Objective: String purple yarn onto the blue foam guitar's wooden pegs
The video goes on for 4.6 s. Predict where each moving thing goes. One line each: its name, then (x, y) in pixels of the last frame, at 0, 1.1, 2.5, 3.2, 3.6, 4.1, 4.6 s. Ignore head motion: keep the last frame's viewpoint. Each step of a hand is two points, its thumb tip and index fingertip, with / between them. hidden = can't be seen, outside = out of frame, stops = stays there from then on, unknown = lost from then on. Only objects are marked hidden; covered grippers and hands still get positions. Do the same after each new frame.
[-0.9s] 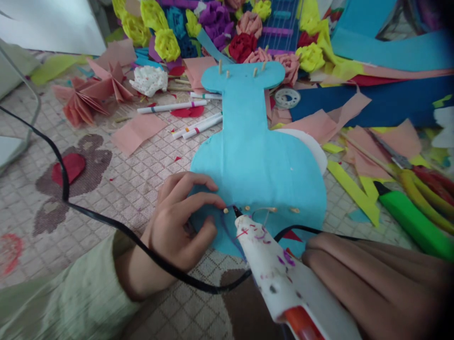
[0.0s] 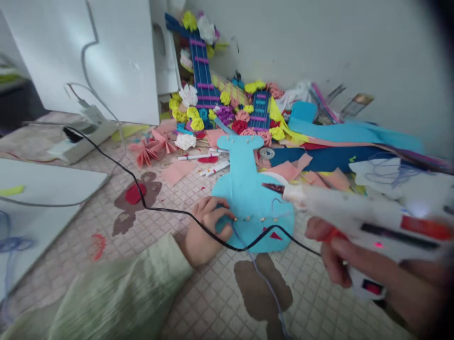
white hot glue gun: (358, 227) (155, 181) (131, 219) stops
long wooden stick: hidden hidden hidden (322, 178) (399, 174) (316, 187) (306, 206)
right hand: (328, 247)/(310, 236) (142, 183)/(152, 183) (332, 193)/(335, 191) (333, 187)/(336, 182) (428, 169)/(411, 165) (296, 196)/(280, 201) (273, 213)/(267, 216)

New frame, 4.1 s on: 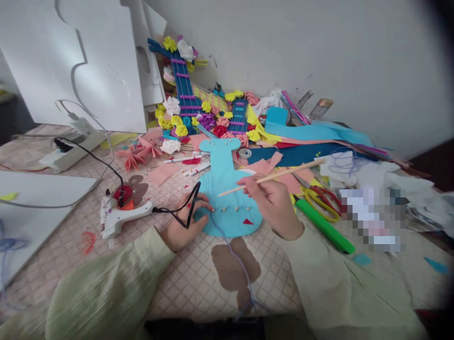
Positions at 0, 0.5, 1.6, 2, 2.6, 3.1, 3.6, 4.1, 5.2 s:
long wooden stick: (273, 177) (265, 193) (271, 192) (271, 195) (277, 195) (274, 197) (276, 196) (273, 207) (245, 204)
right hand: (249, 182)/(241, 189) (237, 199)/(233, 203) (240, 199)/(237, 202) (239, 202)/(235, 206) (242, 202)/(239, 205) (239, 203)/(236, 208) (243, 201)/(239, 206) (236, 208)/(232, 214) (249, 211)/(242, 222)

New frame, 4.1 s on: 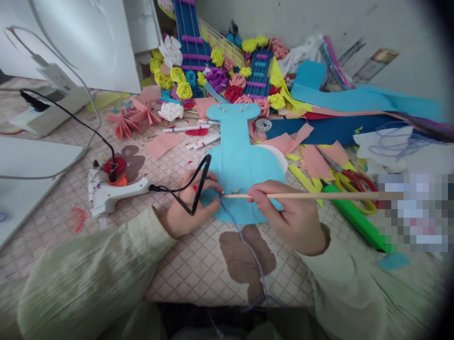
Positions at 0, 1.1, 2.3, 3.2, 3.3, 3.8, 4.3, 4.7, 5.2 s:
long wooden stick: (312, 195) (272, 186) (259, 223) (450, 335) (441, 313) (369, 277) stops
purple yarn strand: (253, 252) (253, 252) (253, 252) (253, 252) (253, 252) (253, 252) (239, 235) (240, 223) (245, 227)
left hand: (218, 198)/(223, 194) (221, 194)/(220, 193) (220, 195)/(223, 193) (214, 198)/(222, 195) (213, 199)/(221, 195) (213, 219)/(219, 217) (231, 269)/(224, 289) unknown
right hand: (257, 194)/(249, 200) (272, 197)/(261, 210) (261, 240)/(246, 228) (370, 275)/(347, 248) (367, 256)/(347, 232) (335, 226)/(325, 210) (250, 258)/(243, 262) (247, 235)/(244, 236) (253, 237)/(250, 245)

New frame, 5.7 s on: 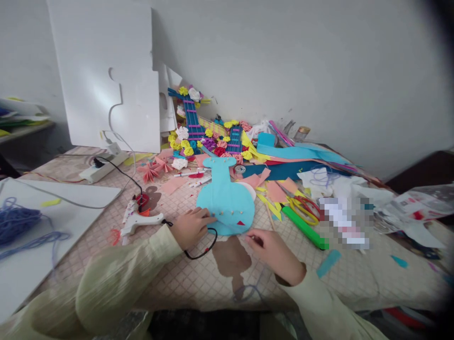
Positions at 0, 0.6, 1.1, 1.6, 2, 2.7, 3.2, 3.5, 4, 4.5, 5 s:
purple yarn strand: (243, 235) (251, 199) (246, 191) (229, 181) (228, 178) (212, 180) (212, 185) (212, 185) (216, 188) (299, 167) (325, 137)
right hand: (246, 239)/(246, 247) (256, 198)/(256, 202) (250, 188)/(251, 190) (233, 176)/(230, 176) (230, 170)/(229, 170) (208, 172)/(209, 170) (206, 173)/(208, 171) (206, 171)/(207, 170) (225, 172)/(225, 171) (333, 147)/(339, 158) (389, 90)/(367, 94)

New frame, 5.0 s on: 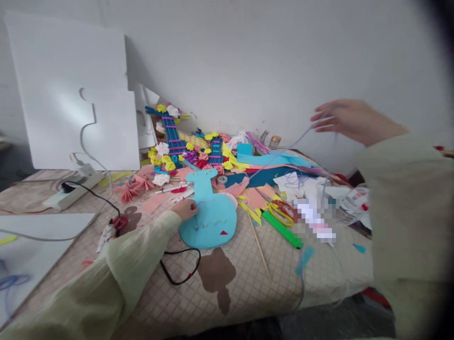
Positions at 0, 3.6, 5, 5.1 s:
blue foam guitar with pegs: (206, 209) (213, 230) (217, 226) (217, 226)
purple yarn strand: (287, 148) (223, 219) (232, 215) (232, 216)
left hand: (198, 211)/(196, 208) (183, 217)/(183, 209) (195, 253)/(181, 221) (197, 254)/(181, 221)
right hand: (324, 113)/(311, 115) (244, 215)/(244, 222) (248, 215)/(249, 218) (248, 215)/(249, 219)

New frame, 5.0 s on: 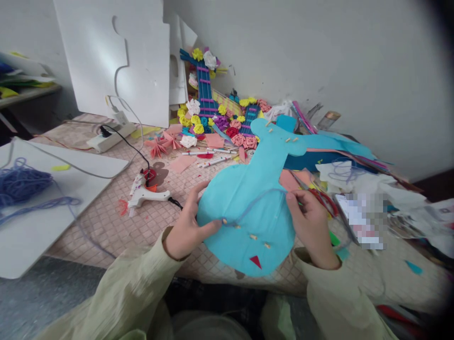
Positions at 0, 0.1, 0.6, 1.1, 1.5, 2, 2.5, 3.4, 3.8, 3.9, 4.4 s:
blue foam guitar with pegs: (252, 198) (252, 198) (251, 211) (251, 227) (251, 229) (249, 229) (249, 228) (254, 253) (252, 249) (250, 247) (248, 245)
purple yarn strand: (266, 192) (266, 192) (265, 201) (253, 202) (246, 204) (245, 206) (241, 208) (240, 235) (236, 235) stops
left hand: (226, 220)/(211, 184) (227, 221)/(211, 184) (227, 228)/(213, 187) (220, 234)/(214, 194) (216, 238)/(214, 198) (213, 240)/(212, 201) (213, 243)/(209, 199) (218, 219)/(223, 211) (239, 176)/(242, 174) (238, 176)/(241, 174) (231, 182)/(234, 180)
right hand: (289, 195)/(287, 199) (289, 196)/(286, 200) (303, 183)/(301, 185) (289, 167)/(290, 169) (290, 156)/(289, 160) (292, 156)/(291, 158) (288, 166)/(289, 168) (245, 173)/(246, 174) (241, 172)/(242, 173) (241, 173)/(241, 173) (238, 183)/(240, 185)

